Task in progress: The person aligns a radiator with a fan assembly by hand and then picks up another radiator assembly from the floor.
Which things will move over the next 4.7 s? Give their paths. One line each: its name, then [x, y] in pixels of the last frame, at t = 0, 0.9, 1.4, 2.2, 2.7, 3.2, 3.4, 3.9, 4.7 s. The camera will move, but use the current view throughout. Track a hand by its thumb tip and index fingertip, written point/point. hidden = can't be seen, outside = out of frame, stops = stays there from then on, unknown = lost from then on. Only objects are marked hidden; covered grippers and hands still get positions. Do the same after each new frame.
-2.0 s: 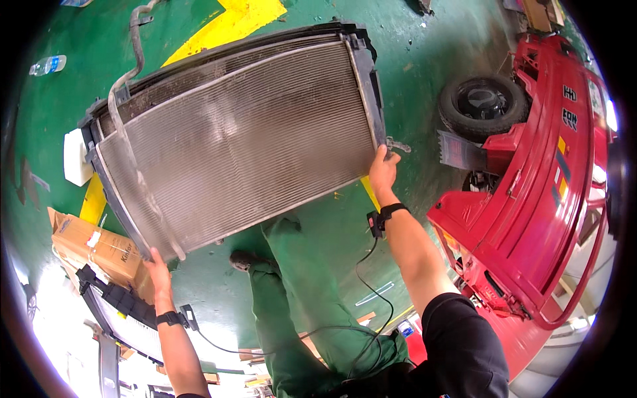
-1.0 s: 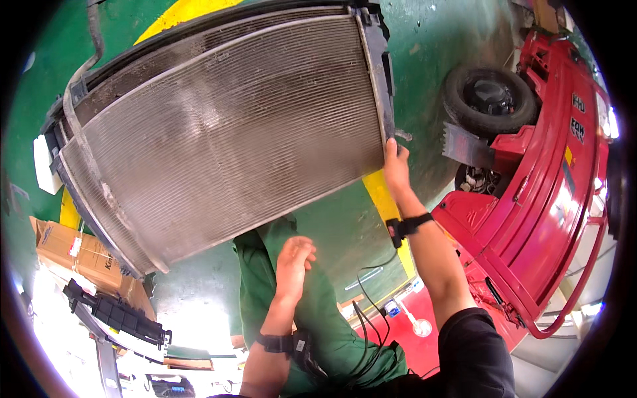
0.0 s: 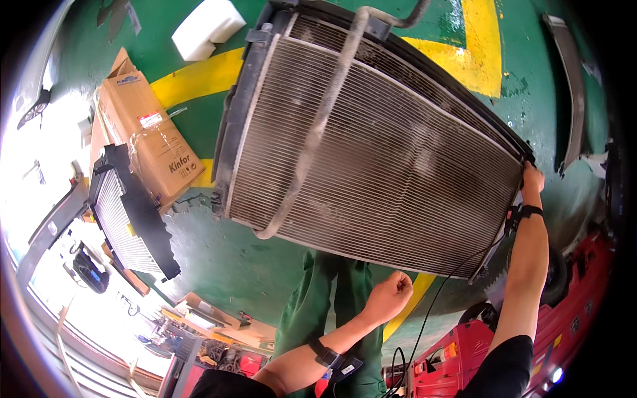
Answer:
dusty metal radiator: [378, 164] [371, 166] [377, 164] [380, 158] [379, 162] [379, 161] [389, 169] [394, 177] [398, 182]
left hand: [410, 286]/[407, 285] [416, 285]/[410, 283] [416, 285]/[410, 282] [411, 283]/[408, 280] [405, 279]/[401, 276] [371, 262]/[368, 259] [359, 249]/[357, 251] [341, 230]/[345, 223] [376, 242]/[384, 237]
right hand: [524, 160]/[527, 165] [524, 153]/[522, 163] [527, 162]/[524, 160] [525, 164]/[530, 162] [442, 110]/[448, 100] [467, 204]/[471, 198] [465, 267]/[460, 272] [467, 257]/[466, 248] [467, 276]/[456, 264]

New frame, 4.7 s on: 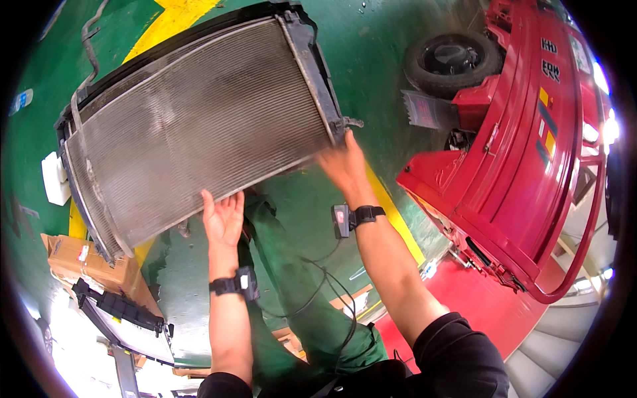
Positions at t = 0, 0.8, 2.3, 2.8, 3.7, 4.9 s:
dusty metal radiator: [199, 134] [200, 128] [201, 118] [199, 117] [134, 163] [207, 109]
left hand: [203, 190]/[220, 180] [224, 162]/[233, 156] [209, 160]/[222, 152] [222, 157]/[230, 148] [225, 141]/[250, 129] [198, 159]/[204, 153]
right hand: [350, 132]/[328, 134] [330, 129]/[322, 135] [330, 144]/[317, 132] [310, 140]/[315, 126] [334, 115]/[333, 118] [326, 132]/[330, 119]

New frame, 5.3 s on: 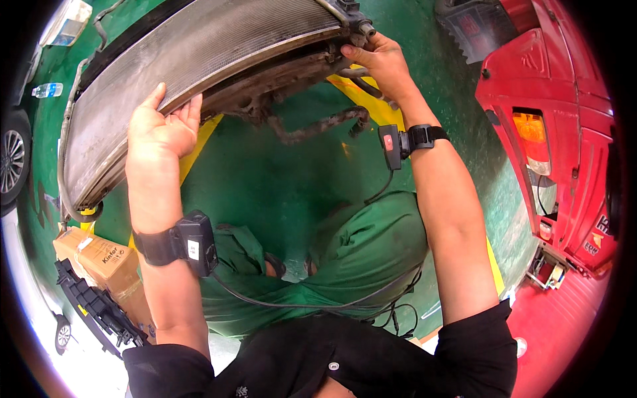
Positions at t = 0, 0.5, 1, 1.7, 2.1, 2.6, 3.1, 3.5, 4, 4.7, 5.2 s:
dusty metal radiator: [194, 58] [196, 57] [197, 60] [204, 63] [205, 59] [181, 68] [155, 88] [156, 87] [153, 90] [164, 80] [166, 84]
long bent gray hose: [76, 85] [76, 85] [76, 85] [76, 85] [76, 85] [76, 85] [76, 85] [76, 85] [76, 85] [68, 110] [43, 204]
left hand: [162, 84]/[177, 86] [164, 83]/[179, 85] [164, 84]/[175, 86] [177, 93]/[186, 94] [181, 96]/[190, 96] [193, 94]/[196, 91] [200, 91]/[203, 86] [199, 92]/[200, 89] [198, 96]/[201, 91] [80, 126]/[71, 137] [44, 204]/[55, 205]
right hand: [343, 50]/[345, 38] [343, 51]/[345, 42] [331, 52]/[341, 41] [335, 57]/[340, 40] [379, 38]/[350, 33] [359, 7]/[347, 18] [338, 7]/[358, 17] [349, 10]/[367, 13] [353, 15]/[368, 17] [345, 22]/[362, 24] [357, 22]/[371, 25]

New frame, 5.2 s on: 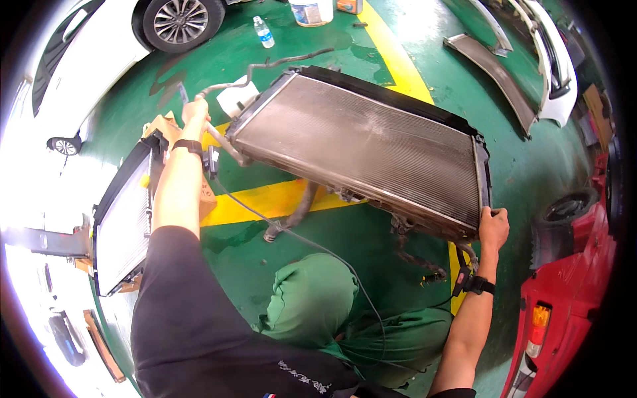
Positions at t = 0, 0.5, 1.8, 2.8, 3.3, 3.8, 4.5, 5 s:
dusty metal radiator: [363, 147] [357, 151] [370, 165] [369, 186] [365, 192] [365, 199] [353, 221] [338, 224]
long bent gray hose: [202, 96] [212, 106] [250, 95] stops
left hand: [198, 95]/[204, 108] [220, 110]/[214, 115] [196, 141]/[198, 139] [175, 173]/[182, 172] [186, 206]/[193, 204] [194, 217]/[200, 212] [194, 231]/[198, 221] [193, 235]/[198, 225]
right hand: [488, 208]/[492, 213] [486, 209]/[492, 214] [480, 223]/[480, 229] [480, 218]/[469, 222] [476, 227]/[467, 228] [470, 244]/[467, 238] [443, 286]/[446, 275] [494, 179]/[490, 178]

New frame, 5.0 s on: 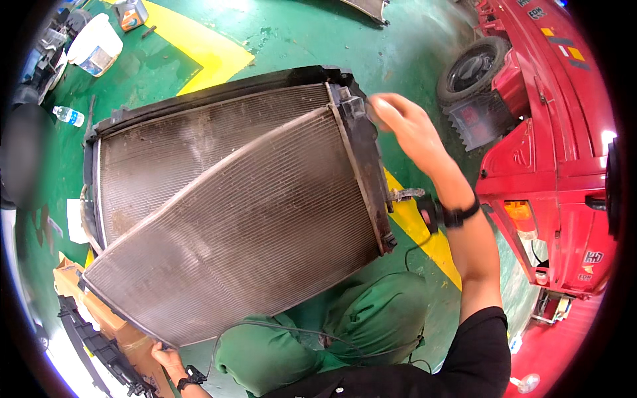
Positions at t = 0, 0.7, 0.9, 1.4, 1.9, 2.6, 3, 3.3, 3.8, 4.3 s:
dusty metal radiator: [254, 231] [251, 238] [254, 238] [244, 238] [251, 239] [248, 253] [249, 246] [250, 244] [254, 247] [259, 249]
radiator assembly with black fan shroud: [194, 144] [194, 144] [194, 144] [194, 144] [194, 144] [194, 144] [194, 144] [194, 144] [199, 157] [204, 149]
left hand: [160, 343]/[156, 331] [163, 345]/[159, 331] [165, 344]/[160, 328] [168, 342]/[163, 326] [172, 341]/[168, 325] [175, 350]/[171, 335] [167, 349]/[164, 334] [166, 351]/[164, 337] stops
right hand: [380, 105]/[373, 103] [342, 87]/[350, 98] [335, 89]/[351, 90] [358, 87]/[368, 83] [357, 79]/[374, 82] [362, 83]/[354, 86] [364, 91]/[351, 92] [372, 79]/[356, 84] [337, 95]/[349, 90] [350, 86]/[348, 76]

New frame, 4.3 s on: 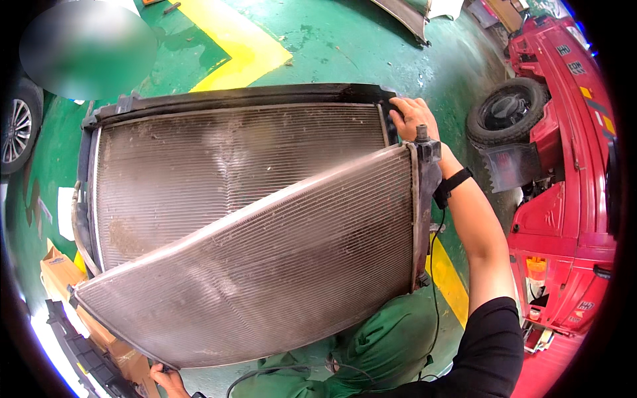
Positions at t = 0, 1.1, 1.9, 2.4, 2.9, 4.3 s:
dusty metal radiator: [269, 269] [243, 287] stops
radiator assembly with black fan shroud: [224, 161] [136, 199] stops
left hand: [158, 365]/[157, 351] [156, 380]/[137, 362] unknown
right hand: [395, 111]/[394, 99] [454, 113]/[451, 108] unknown

